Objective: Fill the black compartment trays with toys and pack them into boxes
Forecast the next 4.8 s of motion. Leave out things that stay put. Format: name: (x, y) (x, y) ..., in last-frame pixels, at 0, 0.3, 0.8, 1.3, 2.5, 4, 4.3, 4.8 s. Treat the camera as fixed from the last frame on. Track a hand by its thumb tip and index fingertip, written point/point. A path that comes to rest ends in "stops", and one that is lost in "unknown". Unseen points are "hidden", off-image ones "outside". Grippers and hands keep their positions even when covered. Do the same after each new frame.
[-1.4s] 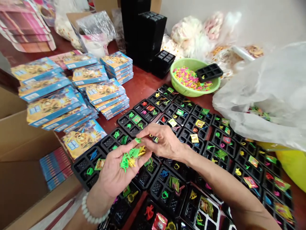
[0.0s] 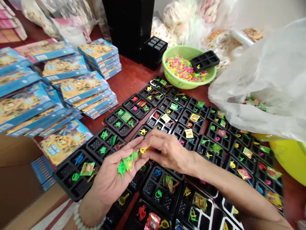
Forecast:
handful of green and yellow plastic toys: (128, 164) (126, 162) (122, 161) (128, 169) (132, 174) (153, 184) (146, 174) (146, 185)
small yellow plastic toy: (143, 150) (173, 99) (174, 90) hidden hidden hidden hidden hidden
left hand: (134, 150)/(137, 136) (133, 151)/(134, 138) (126, 150)/(131, 138) (131, 155)/(134, 142) (142, 161)/(143, 140) (163, 180)/(164, 157) (151, 168)/(152, 149) (156, 177)/(159, 153)
right hand: (140, 154)/(137, 153) (167, 101)/(169, 101) (174, 92)/(172, 89) (141, 158)/(138, 158) (160, 134)/(155, 132) (187, 122)/(183, 120) (187, 115)/(183, 113) (165, 170)/(157, 165)

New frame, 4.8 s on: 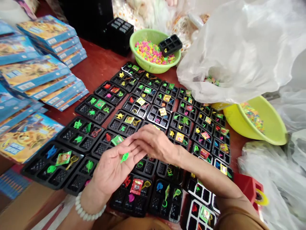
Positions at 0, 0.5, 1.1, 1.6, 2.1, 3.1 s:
handful of green and yellow plastic toys: (125, 157) (102, 161) hidden hidden hidden hidden
left hand: (131, 147)/(136, 131) (107, 148)/(116, 131) (113, 153)/(128, 142) (94, 160)/(108, 146) (73, 181)/(68, 165) (129, 216)/(138, 191)
right hand: (137, 139)/(131, 138) (145, 117)/(141, 114) (125, 162)/(121, 162) (147, 127)/(143, 123) outside outside

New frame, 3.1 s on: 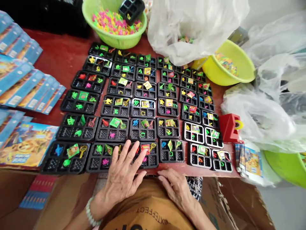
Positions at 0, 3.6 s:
left hand: (145, 168)/(146, 150) (166, 158)/(186, 149)
right hand: (161, 176)/(156, 175) (256, 115)/(254, 114)

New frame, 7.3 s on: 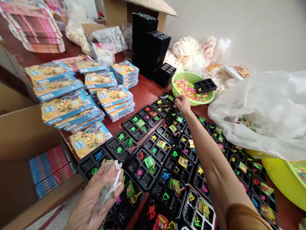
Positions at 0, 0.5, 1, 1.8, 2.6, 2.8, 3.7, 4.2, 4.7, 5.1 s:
bunch of small clear packets: (108, 189) (138, 210) outside (115, 203) (124, 193) (121, 193) (119, 191) (118, 196) (116, 209) (123, 200)
left hand: (119, 169)/(115, 171) (139, 210)/(145, 199) (123, 206)/(127, 210) (126, 179)/(123, 186) (132, 169)/(132, 172) (130, 169)/(129, 172) (126, 168)/(129, 166) (125, 169)/(125, 165) (127, 177)/(125, 171) (133, 180)/(128, 163)

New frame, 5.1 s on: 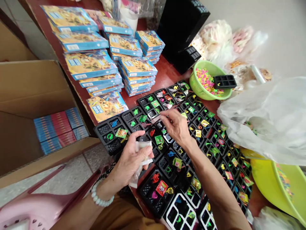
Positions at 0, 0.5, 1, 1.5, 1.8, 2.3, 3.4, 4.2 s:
bunch of small clear packets: (142, 160) (138, 164) (130, 155) (133, 164) (129, 161) (129, 174) (115, 178) hidden
small clear packet: hidden hidden hidden hidden hidden (138, 139) (137, 131) hidden
small clear packet: hidden hidden hidden hidden hidden hidden (115, 178) (114, 130)
left hand: (156, 144)/(145, 133) (154, 146)/(143, 133) (135, 137)/(143, 135) (142, 148)/(150, 139) (135, 142)/(149, 140) (141, 166)/(149, 151) (121, 159)/(141, 150) (91, 150)/(105, 147)
right hand: (158, 118)/(155, 118) (147, 127)/(143, 129) (144, 115)/(138, 116) (158, 123)/(154, 125) (153, 119)/(148, 116) (142, 135)/(139, 136) (142, 129)/(138, 127) (112, 130)/(104, 128)

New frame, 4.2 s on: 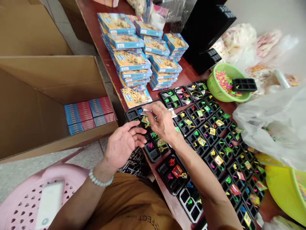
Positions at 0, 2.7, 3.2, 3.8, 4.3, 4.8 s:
small clear packet: (147, 112) hidden hidden hidden (140, 115) (140, 115)
bunch of small clear packets: hidden hidden hidden outside outside (227, 183)

